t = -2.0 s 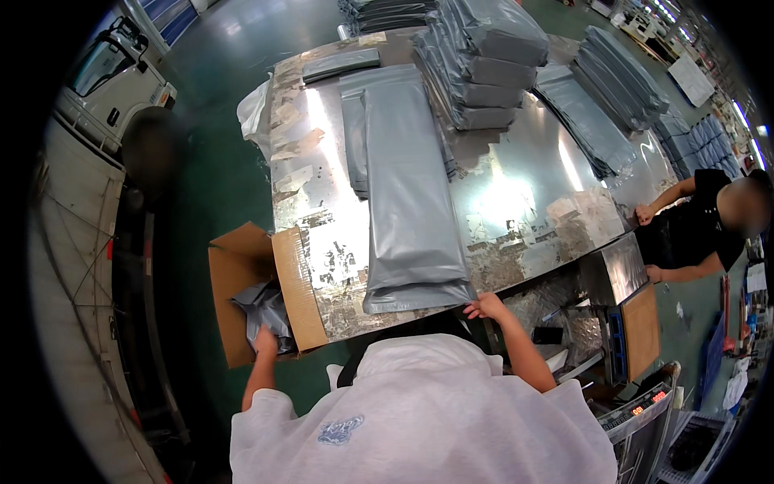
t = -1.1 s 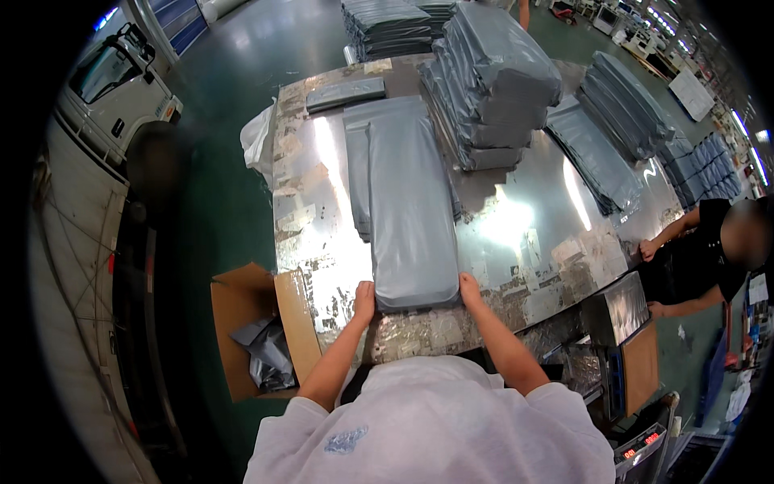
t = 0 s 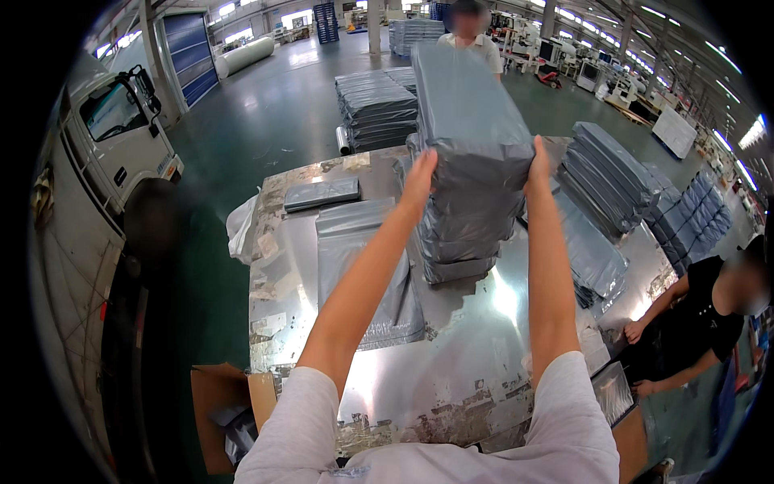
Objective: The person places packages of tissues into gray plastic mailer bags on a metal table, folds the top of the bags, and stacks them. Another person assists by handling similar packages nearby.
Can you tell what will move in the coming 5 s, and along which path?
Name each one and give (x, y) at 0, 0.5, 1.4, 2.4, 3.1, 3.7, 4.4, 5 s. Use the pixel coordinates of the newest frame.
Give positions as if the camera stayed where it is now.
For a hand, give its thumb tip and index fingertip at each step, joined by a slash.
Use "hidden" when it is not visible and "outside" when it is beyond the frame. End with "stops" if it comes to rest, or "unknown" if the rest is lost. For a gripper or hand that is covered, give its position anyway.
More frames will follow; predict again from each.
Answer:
filled gray plastic mailer bag: (469, 111) (495, 128) stops
left hand: (425, 156)/(436, 157) (363, 355)/(351, 332) (357, 360)/(340, 334) unknown
right hand: (536, 138)/(523, 141) (477, 390)/(493, 379) (475, 400)/(486, 389) unknown

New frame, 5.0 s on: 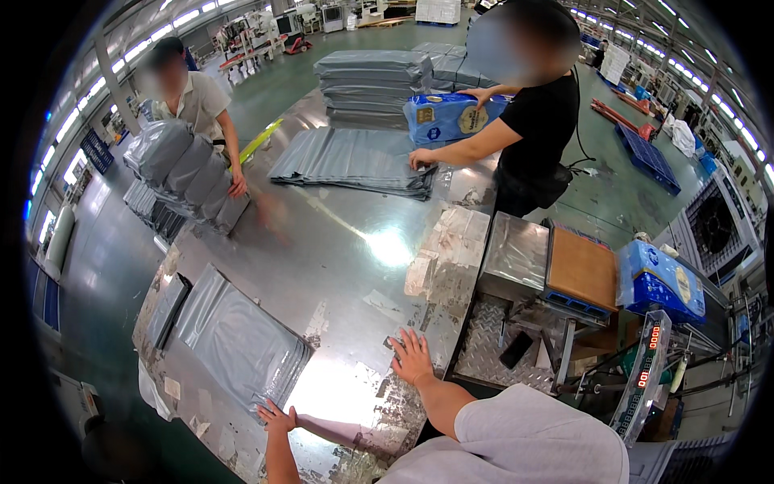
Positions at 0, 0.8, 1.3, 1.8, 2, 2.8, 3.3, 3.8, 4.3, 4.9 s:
blue tissue package: (663, 284) (663, 284) (663, 284) (564, 278) (561, 288) (406, 405) (191, 479) (231, 467) (149, 471) (179, 446)
gray plastic mailer bag: (242, 339) (242, 339) (242, 339) (242, 339) (242, 339) (242, 339) (242, 339) (242, 339) (231, 338) (227, 330)
right hand: (396, 358)/(394, 338) (395, 358)/(394, 338) (401, 345)/(403, 330) (485, 261)/(484, 264) (495, 259)/(497, 267) (425, 354)/(429, 365) (280, 348)/(278, 328) (361, 404)/(373, 394) (296, 342)/(291, 337) (278, 331)/(273, 328)

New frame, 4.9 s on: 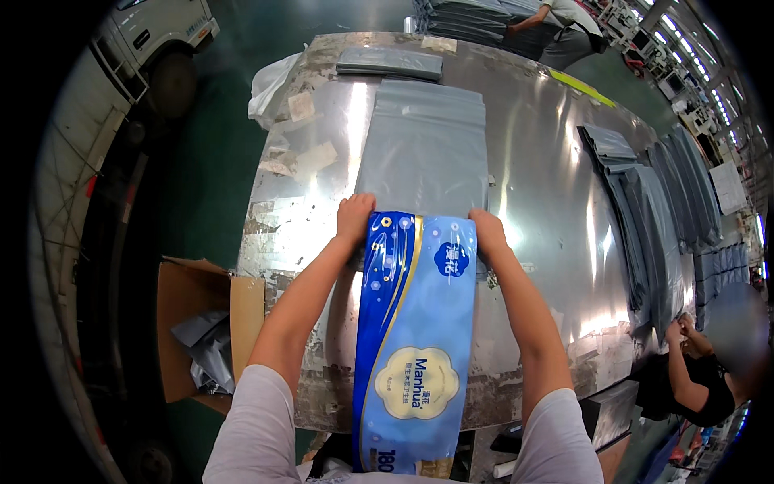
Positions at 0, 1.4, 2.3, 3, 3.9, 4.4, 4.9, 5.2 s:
gray plastic mailer bag: (423, 151) (425, 278) (430, 271) (422, 277) (499, 245) (564, 156) stops
left hand: (371, 211)/(372, 204) (352, 394)/(339, 403) (370, 399)/(367, 393) (343, 377)/(370, 374) (448, 328)/(439, 304) (514, 244)/(503, 234) (377, 363)/(389, 374) (380, 354)/(392, 368)
right hand: (474, 225)/(474, 217) (456, 398)/(465, 406) (449, 398)/(443, 396) (465, 393)/(445, 384) (536, 334)/(518, 325) (593, 257)/(582, 249) (499, 349)/(489, 345) (490, 362)/(474, 359)

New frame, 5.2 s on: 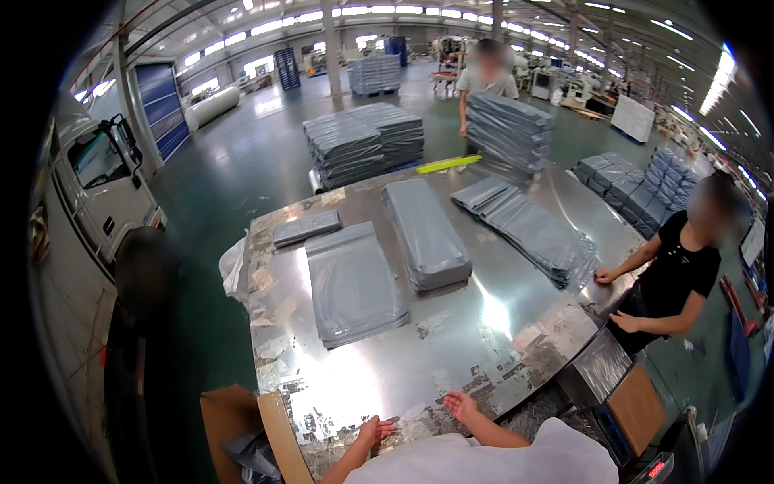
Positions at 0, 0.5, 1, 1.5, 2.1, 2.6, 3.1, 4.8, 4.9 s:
right hand: (462, 390)/(450, 394) (463, 407)/(447, 416) stops

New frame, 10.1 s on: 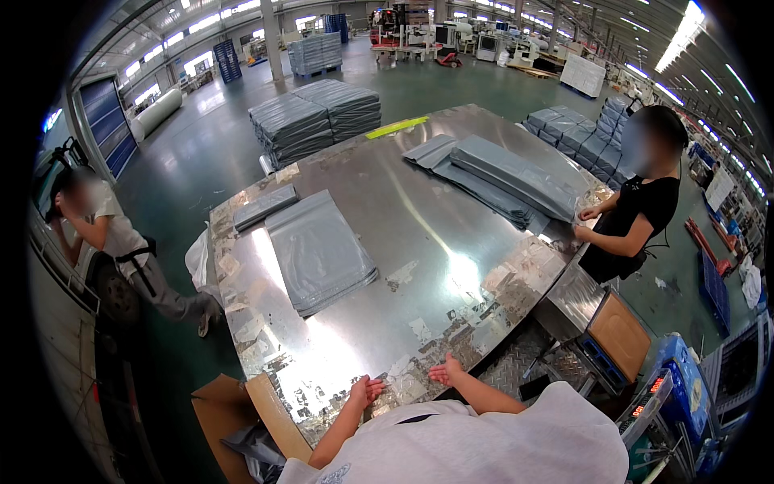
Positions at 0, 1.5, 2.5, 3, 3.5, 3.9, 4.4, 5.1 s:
blue tissue package: (680, 390) (624, 322) (360, 312) (384, 307) (367, 342) (345, 317) (348, 321) (407, 416)
gray plastic mailer bag: (321, 252) (321, 252) (321, 252) (321, 252) (321, 252) (315, 245) (317, 252) (358, 323)
left hand: (366, 376)/(380, 382) (367, 377)/(380, 383) (372, 381)/(384, 384) (375, 343)/(372, 340) (331, 376)/(341, 381) (300, 295)/(296, 281) (296, 295)/(293, 289) (362, 427)/(359, 428)
right hand: (448, 351)/(430, 371) (564, 294)/(569, 282) (334, 250)/(336, 248) (420, 286)/(422, 284) (397, 305)/(402, 315) (353, 260)/(353, 258) (359, 256)/(358, 253) (438, 389)/(440, 387)

